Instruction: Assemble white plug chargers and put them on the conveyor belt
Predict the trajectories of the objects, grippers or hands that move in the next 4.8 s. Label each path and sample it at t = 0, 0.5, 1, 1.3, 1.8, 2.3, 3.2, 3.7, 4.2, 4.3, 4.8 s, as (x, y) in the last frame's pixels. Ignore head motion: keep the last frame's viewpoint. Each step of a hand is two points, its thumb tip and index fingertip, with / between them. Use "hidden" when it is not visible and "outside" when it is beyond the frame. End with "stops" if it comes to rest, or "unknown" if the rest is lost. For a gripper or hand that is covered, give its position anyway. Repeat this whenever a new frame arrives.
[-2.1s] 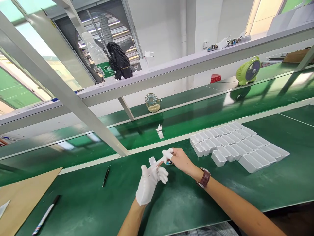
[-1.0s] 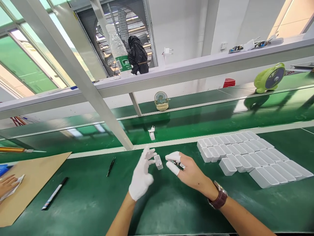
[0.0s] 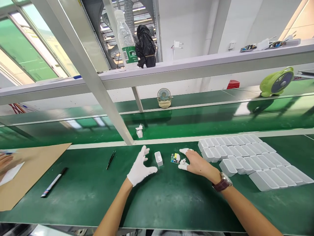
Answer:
white charger casing: (158, 159) (161, 156) (162, 159) (163, 161) (165, 164) (165, 164) (165, 163) (169, 163) (167, 159) stops
circuit board with white plug cap: (176, 159) (176, 158) (167, 154) (165, 157) (165, 159) (164, 160) (166, 158) (169, 158) (166, 155) stops
left hand: (156, 168)/(145, 145) (166, 161)/(162, 151) unknown
right hand: (180, 165)/(180, 152) (184, 162)/(181, 159) (180, 164)/(175, 151) (179, 166)/(172, 155) (178, 167)/(170, 157) (177, 168)/(169, 158) (178, 167)/(170, 157) (175, 168)/(173, 154) (176, 167)/(169, 161) (176, 167)/(170, 163) (175, 167)/(169, 164)

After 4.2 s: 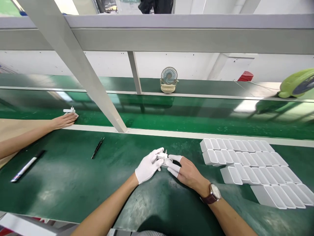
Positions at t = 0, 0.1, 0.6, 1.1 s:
left hand: (163, 159)/(163, 149) (163, 159)/(163, 149) (164, 160)/(164, 148) (156, 158)/(156, 144)

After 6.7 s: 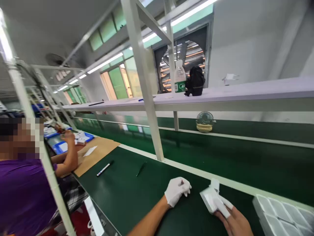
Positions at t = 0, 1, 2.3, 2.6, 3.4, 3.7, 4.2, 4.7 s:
white charger casing: (210, 199) (208, 199) (210, 197) (214, 198) (216, 187) (202, 175) (193, 186) (199, 195)
black tweezers: (140, 170) (140, 170) (143, 167) (167, 179) (221, 183) (221, 186) (215, 204) (216, 215)
left hand: (191, 185)/(189, 188) (206, 201)/(206, 187) (146, 170)/(145, 172) (165, 181)/(163, 185) (230, 201)/(224, 192) (201, 168)/(202, 173) (189, 173)/(195, 178) (198, 181)/(202, 188)
right hand: (218, 204)/(216, 196) (215, 195)/(208, 196) (216, 216)/(209, 203) (211, 218)/(204, 203) (235, 193)/(229, 189) (233, 191)/(230, 183) (216, 203)/(213, 195) (214, 212)/(210, 204)

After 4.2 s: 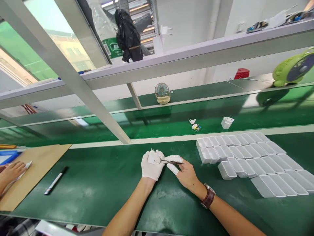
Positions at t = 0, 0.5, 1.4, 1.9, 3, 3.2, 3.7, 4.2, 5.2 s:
white charger casing: (154, 159) (159, 164) (160, 165) (158, 163) (137, 158) (138, 156) (142, 158) stops
black tweezers: (173, 163) (171, 169) (172, 170) (173, 168) (168, 176) (168, 176) (168, 176) (168, 176) (168, 162)
circuit board with white plug cap: (196, 127) (196, 127) (196, 127) (196, 127) (151, 135) (160, 143) (178, 156) stops
left hand: (150, 150)/(155, 152) (157, 153)/(160, 158) (158, 156)/(160, 160) (155, 153)/(157, 158) (133, 148)/(140, 150) (134, 148)/(141, 149) (138, 151)/(142, 153) (137, 153)/(143, 153) (139, 150)/(145, 152)
right hand: (169, 165)/(167, 160) (169, 171)/(165, 167) (168, 171)/(164, 169) (168, 170)/(165, 167) (147, 135)/(147, 134) (156, 145)/(154, 138) (180, 171)/(168, 167) (169, 181)/(162, 181) (164, 166)/(165, 160)

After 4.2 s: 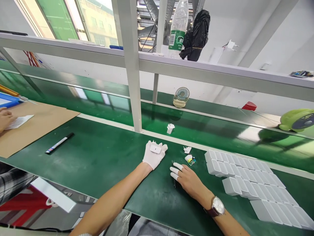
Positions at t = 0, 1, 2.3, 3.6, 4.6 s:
white charger casing: (156, 149) (158, 150) (157, 152) (159, 152) (161, 155)
black tweezers: (174, 174) (177, 160) (169, 157) (169, 160) (172, 163)
left hand: (151, 141)/(158, 143) (156, 139)/(161, 143) (157, 142)/(161, 145) (160, 146)/(164, 148) (162, 151)/(164, 151)
right hand: (178, 177)/(170, 175) (177, 162)/(177, 157) (167, 158)/(164, 153) (168, 161)/(165, 156) (168, 163)/(164, 159)

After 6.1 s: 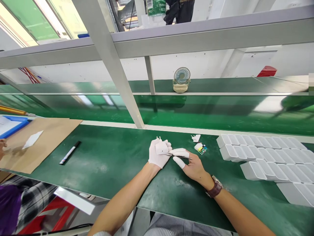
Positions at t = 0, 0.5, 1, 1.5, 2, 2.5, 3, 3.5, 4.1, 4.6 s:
white charger casing: (162, 149) (163, 150) (164, 150) (164, 151) (165, 151) (159, 146) (160, 146) (177, 152) (179, 157) (177, 155)
black tweezers: (179, 156) (176, 157) (176, 157) (177, 155) (178, 154) (186, 148) (185, 149) (200, 141) (143, 142) (127, 153)
left hand: (160, 139)/(166, 141) (162, 140)/(165, 144) (164, 141)/(165, 145) (164, 145)/(167, 144) (165, 143)/(167, 142) (154, 136)/(161, 139) (154, 136)/(163, 138) (183, 161)/(177, 138) (149, 139)/(149, 141) (163, 158)/(160, 142)
right hand: (176, 159)/(173, 154) (175, 160)/(171, 156) (175, 160)/(171, 155) (176, 159)/(171, 155) (174, 157)/(170, 154) (182, 151)/(181, 146) (181, 151)/(180, 146) (196, 142)/(190, 136) (174, 168)/(177, 143) (178, 162)/(177, 140)

